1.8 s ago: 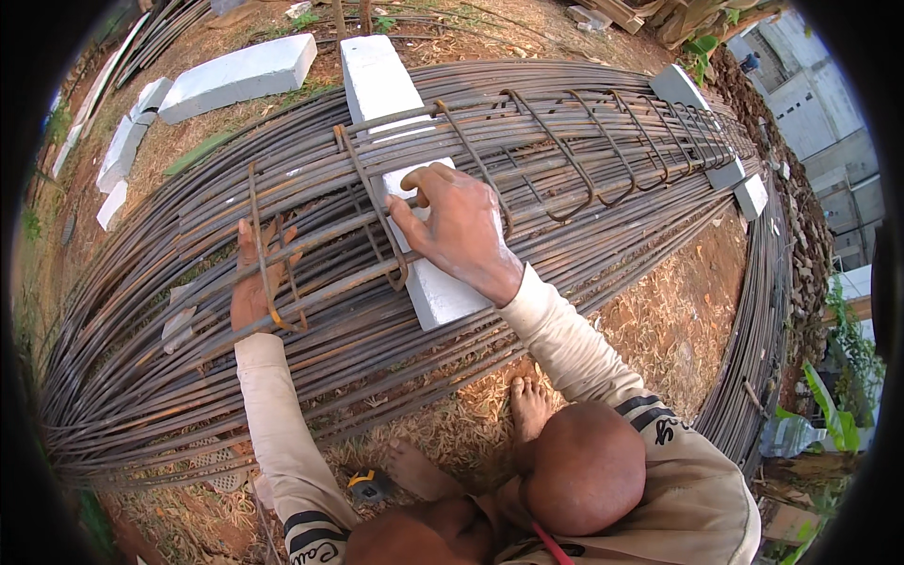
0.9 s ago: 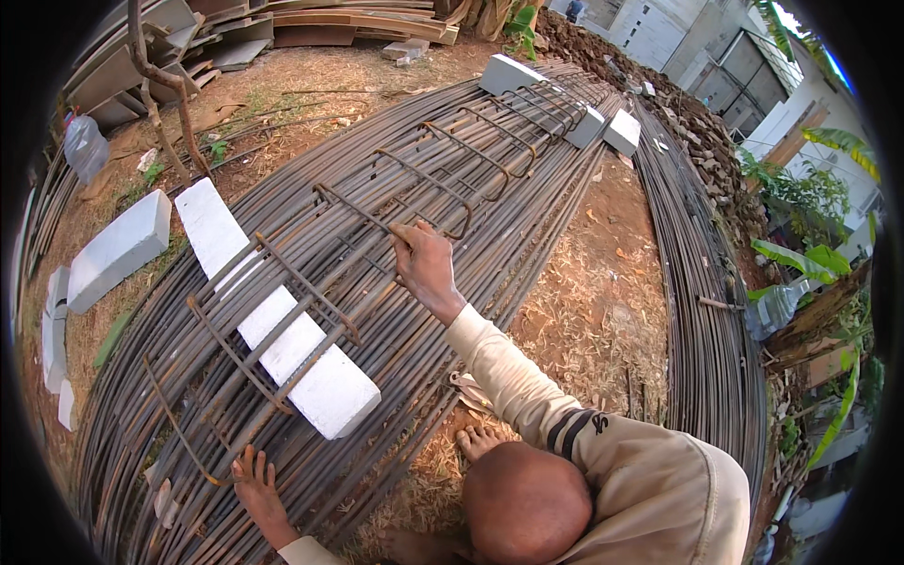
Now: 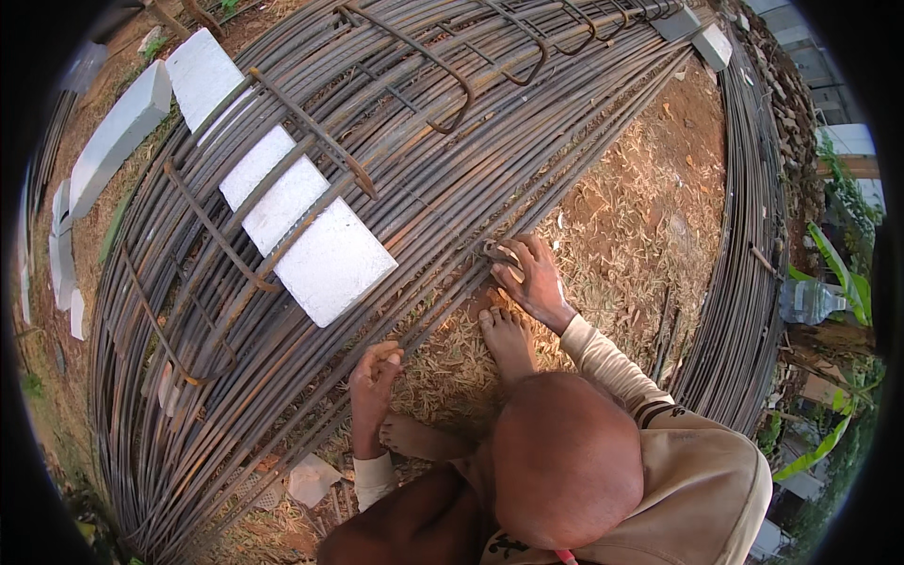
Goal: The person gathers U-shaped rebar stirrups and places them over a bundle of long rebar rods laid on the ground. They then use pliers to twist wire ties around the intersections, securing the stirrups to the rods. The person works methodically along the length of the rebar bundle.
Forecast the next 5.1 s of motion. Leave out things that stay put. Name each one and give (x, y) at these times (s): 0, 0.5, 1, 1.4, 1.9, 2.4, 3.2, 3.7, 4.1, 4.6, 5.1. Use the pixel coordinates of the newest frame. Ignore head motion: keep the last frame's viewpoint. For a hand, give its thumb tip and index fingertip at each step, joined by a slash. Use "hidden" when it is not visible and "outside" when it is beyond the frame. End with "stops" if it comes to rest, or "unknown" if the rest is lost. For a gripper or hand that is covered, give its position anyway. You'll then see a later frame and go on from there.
rusty rectangular rebar stirrup: (153, 319) (153, 319) (153, 319) (174, 340) (185, 296) (183, 269) (175, 286) (183, 290) (198, 257) stops
thin tie wire: hidden hidden (335, 410) (222, 374) (215, 358) (218, 344) (204, 343) (190, 309) (164, 288) (170, 283) (172, 282)
left hand: (394, 353)/(395, 344) (421, 353)/(417, 323) (339, 418)/(347, 391) (226, 387)/(232, 363) (219, 371)/(225, 346) (217, 351)/(227, 326) (208, 360)/(233, 347) (216, 356)/(241, 340) stops
right hand: (499, 267)/(506, 243) (465, 332)/(471, 331) (388, 420)/(374, 405) (165, 375)/(147, 392) (132, 335)/(126, 328) (142, 319)/(143, 311) (181, 332)/(182, 326) (157, 330)/(148, 321) (136, 224)/(145, 197) stops

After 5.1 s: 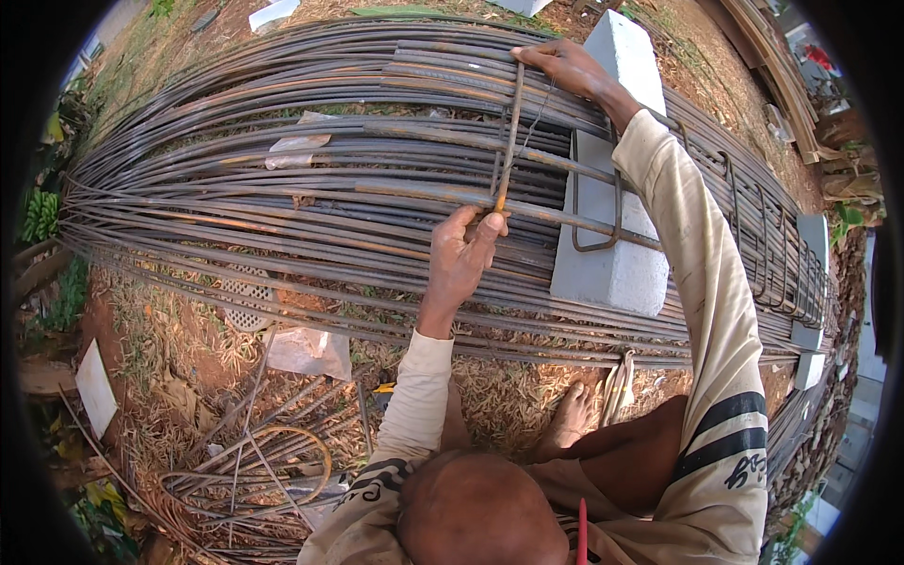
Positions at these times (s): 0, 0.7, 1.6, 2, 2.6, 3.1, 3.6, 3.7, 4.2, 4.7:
thin tie wire: (530, 133) (505, 180) (512, 198) (507, 220) (507, 216) (488, 241) (471, 224) (460, 227) (509, 273) (512, 241)
left hand: (498, 212)/(500, 223) (500, 211)/(502, 227) (506, 205)/(502, 225) (501, 210)/(494, 225) (500, 217)/(491, 218) (498, 230)/(495, 210) (417, 219)/(424, 218) (413, 220)/(429, 227) (482, 224)/(505, 225) (494, 228)/(515, 233)
right hand: (514, 53)/(523, 53) (540, 155)/(528, 143) (534, 218)/(531, 192) (538, 221)/(553, 198) (525, 227)/(513, 220) (489, 247)/(504, 231) (498, 207)/(484, 221) (491, 211)/(470, 218) (609, 390)/(623, 384) (611, 423)/(618, 416)

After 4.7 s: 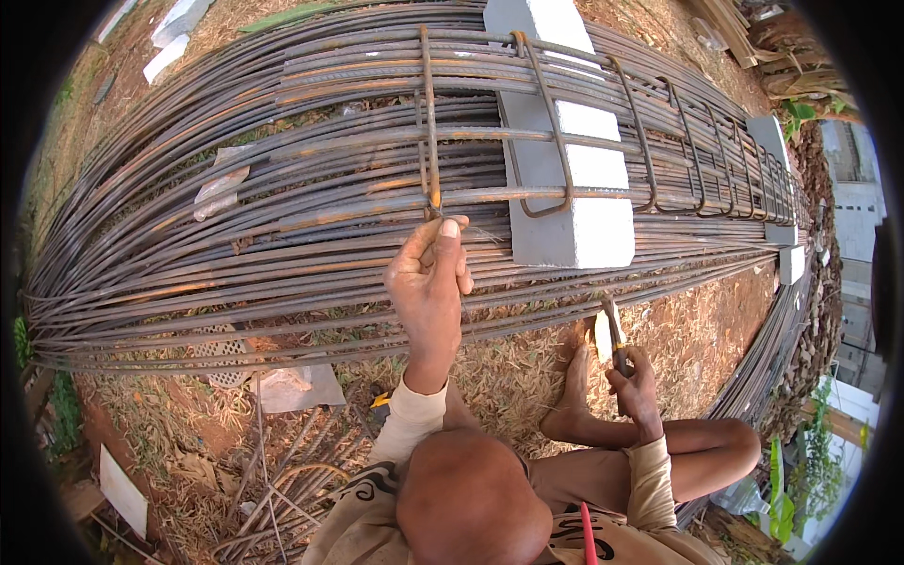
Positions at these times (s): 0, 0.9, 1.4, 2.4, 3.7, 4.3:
pliers with yellow-banded handles: (610, 333) (516, 254) (541, 220) (547, 223) (553, 215) (568, 187)
thin tie wire: (460, 229) (472, 223) (500, 226) (479, 197) (477, 189) (480, 189)
left hand: (438, 222)/(462, 218) (476, 226)/(503, 229) (475, 229)/(463, 225) (480, 210)/(472, 177) stops
right hand: (611, 370)/(616, 362) (569, 329)/(553, 292) (618, 272)/(602, 195) (590, 288)/(619, 291) (610, 241)/(607, 219) (671, 258)/(638, 184)

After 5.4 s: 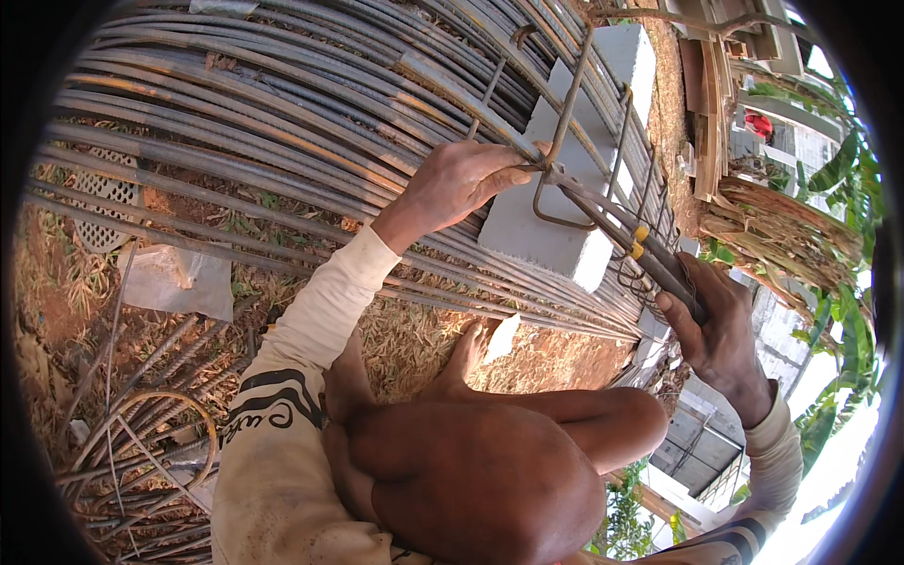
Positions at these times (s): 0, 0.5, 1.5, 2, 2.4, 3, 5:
pliers with yellow-banded handles: (619, 229) (594, 243) (533, 302) (447, 293) (437, 277) (432, 275) (470, 297)
thin tie wire: (545, 171) (545, 173) (478, 244) (428, 244) (421, 255) (488, 235) (581, 213)
left hand: (521, 183)/(524, 160) (521, 186)/(519, 163) (492, 232)/(493, 194) (441, 270)/(430, 236) (424, 289)/(416, 275) (483, 277)/(484, 261) (570, 226)/(567, 197)
right hand: (659, 303)/(678, 253) (650, 283)/(625, 329) (578, 344)/(519, 332) (473, 348)/(457, 306) (453, 320)/(451, 303) (465, 319)/(466, 281) (618, 220)/(623, 213)

